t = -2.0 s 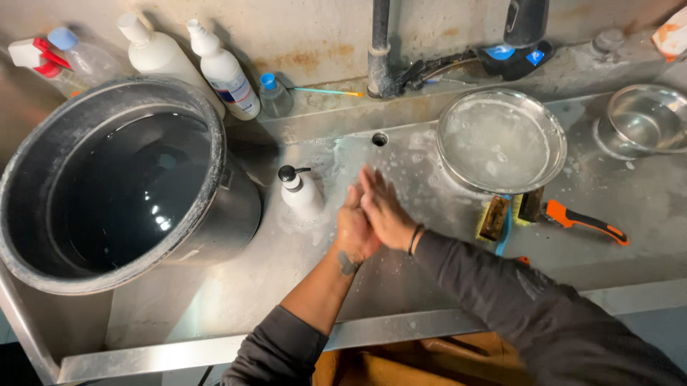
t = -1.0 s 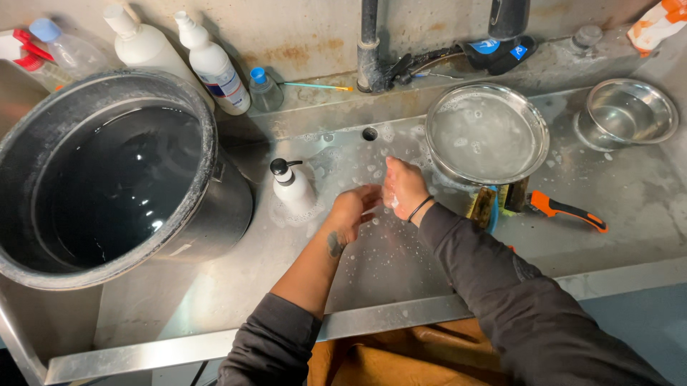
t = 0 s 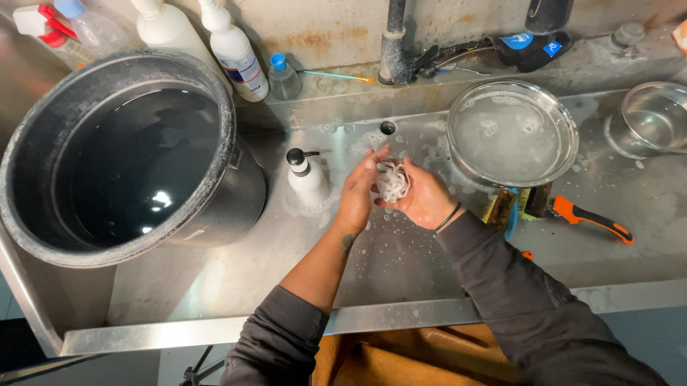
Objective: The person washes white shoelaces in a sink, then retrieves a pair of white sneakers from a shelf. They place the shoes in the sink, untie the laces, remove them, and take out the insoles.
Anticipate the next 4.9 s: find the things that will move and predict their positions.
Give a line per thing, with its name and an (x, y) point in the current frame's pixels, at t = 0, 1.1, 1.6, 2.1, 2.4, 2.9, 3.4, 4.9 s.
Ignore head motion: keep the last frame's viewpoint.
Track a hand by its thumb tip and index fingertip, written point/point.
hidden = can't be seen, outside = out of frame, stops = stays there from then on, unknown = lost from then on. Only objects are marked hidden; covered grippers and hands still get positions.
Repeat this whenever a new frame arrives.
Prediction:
bunch of white shoelaces: (391, 181) (384, 159) (393, 150) (392, 152) (380, 174) (379, 166) (385, 154) (379, 155)
left hand: (373, 167)/(388, 154) (364, 165)/(364, 153) (368, 169)/(347, 135) (368, 169)/(340, 133) (370, 172)/(386, 156) (380, 182)/(371, 150) (361, 173)/(351, 140) (366, 162)/(362, 150)
right hand: (405, 161)/(381, 166) (411, 165)/(416, 148) (429, 153)/(434, 133) (423, 156)/(432, 134) (383, 180)/(381, 170) (391, 180)/(395, 165) (420, 154)/(421, 143) (403, 164)/(410, 153)

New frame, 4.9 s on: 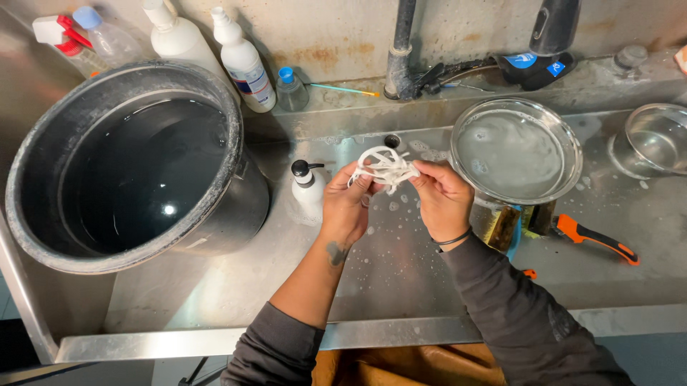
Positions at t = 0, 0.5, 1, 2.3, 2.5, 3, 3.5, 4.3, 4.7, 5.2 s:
bunch of white shoelaces: (385, 169) (381, 172) (381, 171) (394, 194) (404, 206) (373, 192) hidden hidden (449, 185) (455, 160)
left hand: (372, 176)/(368, 164) (361, 179)/(351, 160) (359, 177)/(346, 155) (378, 200)/(384, 169) (406, 231)/(395, 166) (364, 183)/(390, 175) (367, 192)/(387, 176) (346, 179)/(375, 173) (364, 185)/(378, 178) (369, 188)/(386, 185)
right hand: (409, 179)/(416, 169) (410, 183)/(418, 174) (409, 179)/(417, 173) (416, 169)/(389, 175) (391, 177)/(382, 184) (368, 212)/(360, 189) (363, 219)/(349, 191) (384, 168)/(378, 194) (453, 133)/(450, 158) (446, 156)/(443, 154)

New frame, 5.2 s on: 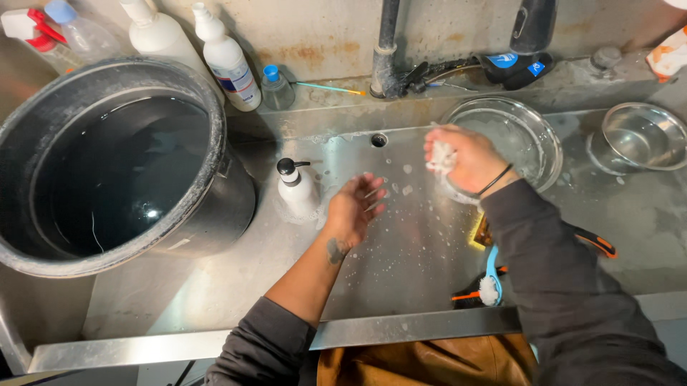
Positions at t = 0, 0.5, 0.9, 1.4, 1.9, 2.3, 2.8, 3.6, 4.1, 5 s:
bunch of white shoelaces: (441, 158) (389, 185) (345, 209) (503, 145) (358, 205) (352, 205) (345, 206) (391, 198) (379, 171) (366, 146)
left hand: (357, 186)/(374, 183) (340, 179)/(362, 170) (340, 183)/(359, 170) (356, 182)/(368, 173) (340, 182)/(361, 170) (337, 176)/(361, 166) (310, 178)/(332, 169) (361, 191)/(356, 194) (493, 285)/(469, 280) (342, 173)/(341, 164)
right hand: (433, 154)/(430, 152) (358, 193)/(357, 166) (342, 225)/(338, 195) (501, 154)/(496, 143) (358, 203)/(352, 183) (356, 184)/(355, 166) (344, 208)/(335, 198) (389, 176)/(388, 194) (387, 157)/(385, 172) (362, 137)/(358, 126)

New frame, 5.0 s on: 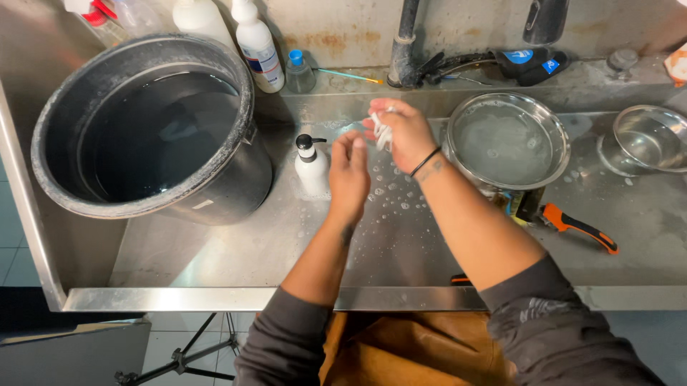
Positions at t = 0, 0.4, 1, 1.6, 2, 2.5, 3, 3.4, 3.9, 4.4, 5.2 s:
bunch of white shoelaces: (381, 129) (386, 142) (376, 152) (368, 162) (371, 151) (375, 139) (386, 160) (390, 164) (396, 169) (401, 174) (382, 162)
left hand: (358, 147)/(358, 141) (384, 146)/(408, 146) (376, 146)/(388, 153) (371, 154)/(377, 166) (383, 169)/(374, 170) (367, 132)/(374, 137) (374, 140)/(380, 140) (388, 153)/(415, 155) (417, 169)/(423, 173) (408, 202)/(407, 189) (377, 144)/(382, 144)
right hand: (378, 120)/(375, 110) (396, 143)/(398, 115) (386, 156)/(383, 175) (354, 194)/(358, 161) (338, 256)/(330, 245) (367, 262)/(373, 274) (391, 172)/(386, 146) (390, 161)/(388, 168) (460, 132)/(447, 148) (398, 168)/(393, 164) (410, 162)/(402, 144)

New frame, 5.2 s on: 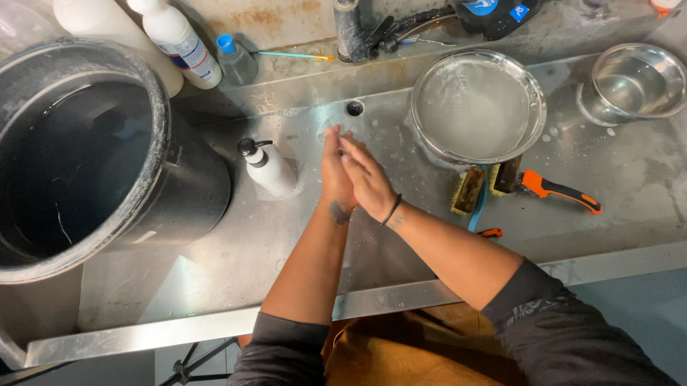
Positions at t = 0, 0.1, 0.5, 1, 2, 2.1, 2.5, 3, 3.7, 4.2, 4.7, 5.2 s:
bunch of white shoelaces: (341, 153) (338, 152) hidden hidden (327, 169) (332, 160) hidden hidden hidden hidden (335, 161) (351, 153)
left hand: (330, 137)/(339, 132) (321, 145)/(323, 132) (313, 143)/(339, 141) (350, 143)/(373, 154) (319, 153)/(328, 142) (321, 143)/(327, 132) (345, 155)/(365, 143) (345, 146)/(377, 141) (349, 147)/(371, 145) (373, 156)/(388, 173) (329, 143)/(349, 134) (342, 153)/(359, 140)
right hand: (373, 147)/(361, 128) (374, 140)/(366, 120) (336, 174)/(324, 158) (353, 142)/(351, 159) (361, 156)/(362, 160) (361, 136)/(363, 137) (367, 142)/(374, 131) (364, 141)/(370, 114) (353, 154)/(354, 176) (452, 104)/(458, 106) (333, 176)/(332, 146) (359, 172)/(355, 140)

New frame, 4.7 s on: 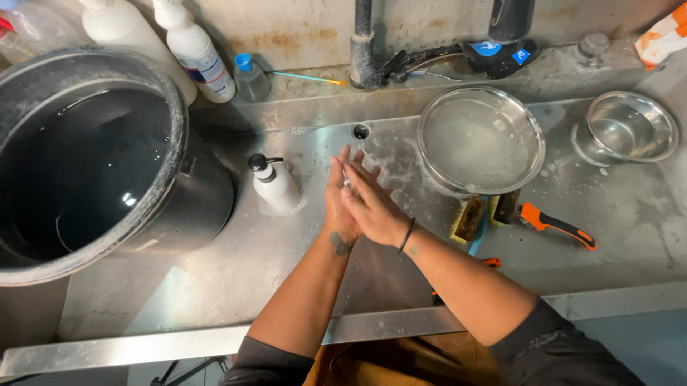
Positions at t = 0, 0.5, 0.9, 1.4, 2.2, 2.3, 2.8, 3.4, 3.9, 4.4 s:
bunch of white shoelaces: (346, 181) (362, 175) hidden hidden hidden hidden (383, 199) hidden hidden hidden
left hand: (342, 164)/(360, 157) (354, 175)/(369, 163) (342, 176)/(357, 162) (360, 182)/(367, 162) (365, 175)/(384, 159) (354, 182)/(366, 170) (368, 181)/(377, 165) (368, 177)/(385, 168) (359, 179)/(373, 166) (374, 172)/(379, 158)
right hand: (343, 197)/(344, 167) (368, 194)/(366, 163) (348, 207)/(344, 172) (379, 163)/(380, 133) (375, 172)/(377, 142) (362, 207)/(359, 169) (384, 176)/(384, 149) (379, 176)/(378, 151) (373, 189)/(373, 157) (387, 175)/(388, 143)

